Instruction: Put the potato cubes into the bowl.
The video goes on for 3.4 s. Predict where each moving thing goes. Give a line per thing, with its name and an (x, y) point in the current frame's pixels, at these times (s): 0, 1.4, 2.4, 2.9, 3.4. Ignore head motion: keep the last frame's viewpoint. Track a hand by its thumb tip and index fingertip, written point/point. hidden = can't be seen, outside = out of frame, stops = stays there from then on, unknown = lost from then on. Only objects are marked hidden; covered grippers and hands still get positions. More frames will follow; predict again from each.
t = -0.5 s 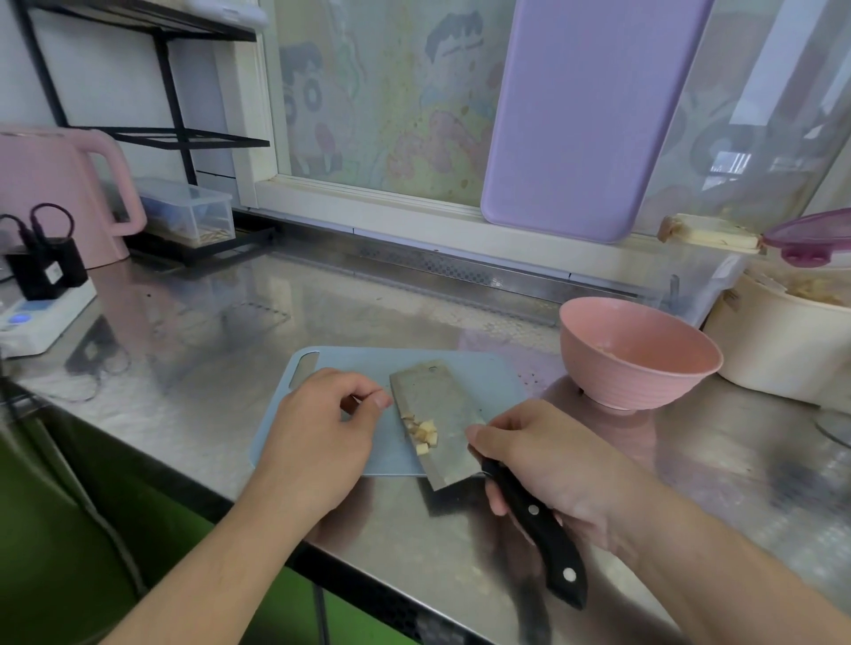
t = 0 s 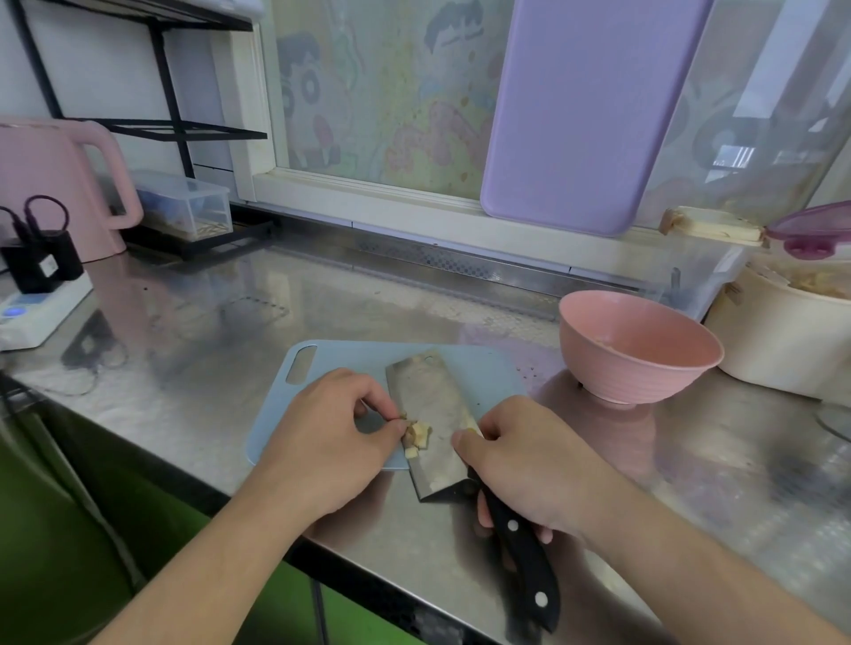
cleaver with black handle: (447, 452) (715, 295) (704, 323) (664, 304) (491, 411)
pale yellow potato cubes: (416, 436) hidden hidden (607, 347) (607, 347)
left hand: (403, 418)/(393, 425) (692, 304)/(706, 299) (652, 337)/(673, 341) (528, 257)/(542, 280) (412, 378)/(418, 389)
right hand: (463, 434)/(481, 478) (719, 327)/(728, 348) (723, 330)/(733, 352) (677, 310)/(674, 336) (511, 399)/(533, 431)

